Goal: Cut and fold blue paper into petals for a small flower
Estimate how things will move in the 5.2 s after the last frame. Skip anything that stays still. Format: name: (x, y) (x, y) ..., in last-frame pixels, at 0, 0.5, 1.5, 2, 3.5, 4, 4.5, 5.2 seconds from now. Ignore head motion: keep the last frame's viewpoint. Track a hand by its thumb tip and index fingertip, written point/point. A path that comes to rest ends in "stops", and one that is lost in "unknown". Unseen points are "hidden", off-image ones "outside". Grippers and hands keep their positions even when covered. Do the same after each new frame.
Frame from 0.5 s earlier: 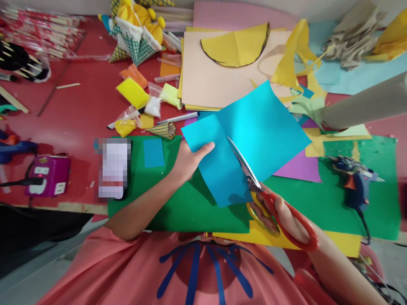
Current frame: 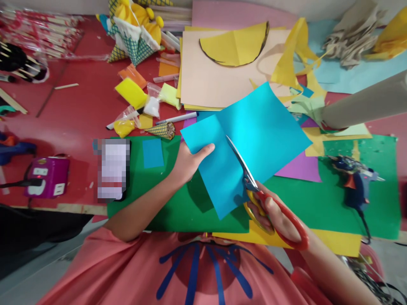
scissors with red and yellow handles: (254, 186) (254, 185) (254, 183) (254, 181) (252, 173) (259, 151) (263, 134) (264, 113)
large blue paper sheet: (261, 138) (263, 138) (265, 137) (268, 136) (267, 133) (262, 116) (259, 103) (258, 88)
blue paper strip: (215, 165) (215, 164) (218, 168) (221, 167) (222, 167) (234, 186) (224, 159) (215, 158)
left hand: (216, 144)/(207, 131) (215, 145)/(204, 129) (217, 148)/(212, 139) (220, 152)/(217, 144) (222, 153)/(218, 144) (231, 176)/(238, 163) (221, 149)/(218, 148) (215, 142)/(211, 144)

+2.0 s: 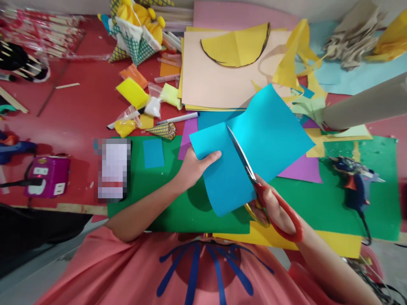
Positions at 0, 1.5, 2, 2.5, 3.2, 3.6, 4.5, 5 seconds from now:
scissors with red and yellow handles: (255, 181) (254, 174) (260, 151) (264, 135) (265, 113) stops
large blue paper sheet: (269, 137) (268, 134) (263, 117) (260, 104) (260, 88) stops
blue paper strip: (222, 168) (223, 167) (235, 187) (225, 160) (216, 159) (233, 158) (238, 167) (240, 170)
left hand: (221, 153)/(217, 144) (223, 154)/(219, 144) (232, 176)/(239, 163) (222, 150)/(219, 148) (216, 142)/(212, 144) (193, 126)/(192, 121) (211, 180)/(218, 170) (208, 183)/(214, 175)
right hand: (263, 188)/(250, 195) (257, 177)/(241, 178) unknown

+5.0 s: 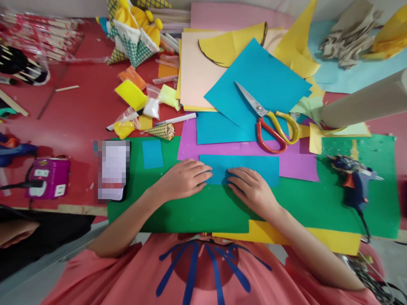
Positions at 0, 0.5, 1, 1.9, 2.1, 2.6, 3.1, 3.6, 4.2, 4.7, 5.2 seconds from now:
left hand: (207, 183)/(212, 175) (202, 184)/(209, 175) (209, 172)/(209, 171) (216, 183)/(220, 167) (216, 183)/(219, 165) (217, 183)/(220, 165) (217, 184)/(217, 164) (217, 184)/(217, 164) (216, 184)/(217, 163) (209, 183)/(211, 163) (208, 184)/(212, 163)
right hand: (231, 185)/(227, 181) (228, 186)/(225, 180) (229, 188)/(226, 181) (226, 181)/(221, 168) (227, 180)/(224, 166) stops

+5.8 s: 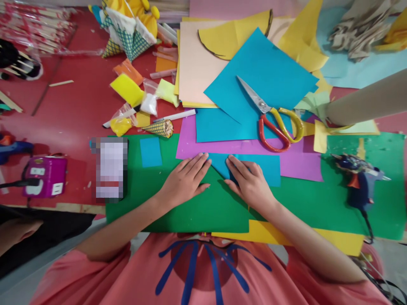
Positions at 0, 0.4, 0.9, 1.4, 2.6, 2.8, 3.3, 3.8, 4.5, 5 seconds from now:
blue paper strip: (242, 168) (243, 168) (243, 167) (244, 167) (244, 168) (244, 168) (244, 169) (240, 140) (226, 143) (225, 145)
left hand: (208, 183)/(211, 161) (208, 183)/(211, 162) (209, 188)/(219, 169) (210, 187)/(220, 169) (197, 170)/(206, 153) (197, 168)/(206, 153) (219, 168)/(219, 158) (210, 152)/(205, 151) (216, 160)/(216, 138) (214, 159)/(217, 151)
right hand: (225, 181)/(226, 162) (226, 181)/(227, 161) (228, 179)/(227, 161) (227, 188)/(221, 178) (232, 196)/(228, 187) (233, 196)/(229, 188) (234, 193)/(227, 186) (260, 173)/(260, 163) (239, 152)/(236, 146) (229, 166)/(231, 144)

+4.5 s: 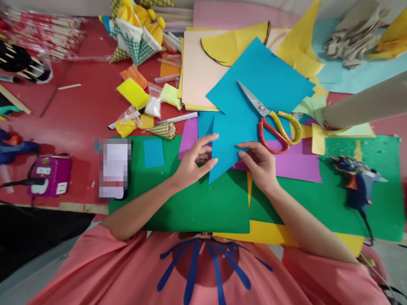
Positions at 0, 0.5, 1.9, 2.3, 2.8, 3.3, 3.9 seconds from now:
blue paper strip: (228, 144) (226, 146) (219, 176) stops
left hand: (218, 160)/(218, 139) (216, 160)/(219, 152) (219, 159)/(221, 155) (219, 158)/(220, 155) (219, 156)/(220, 155) (222, 161)/(224, 157) (218, 157)/(218, 156)
right hand: (240, 153)/(237, 147) (230, 167)/(233, 145) (231, 160)/(230, 157) (230, 160)/(230, 157) (230, 159)/(229, 157) (226, 161)/(225, 159) (230, 159)/(229, 158)

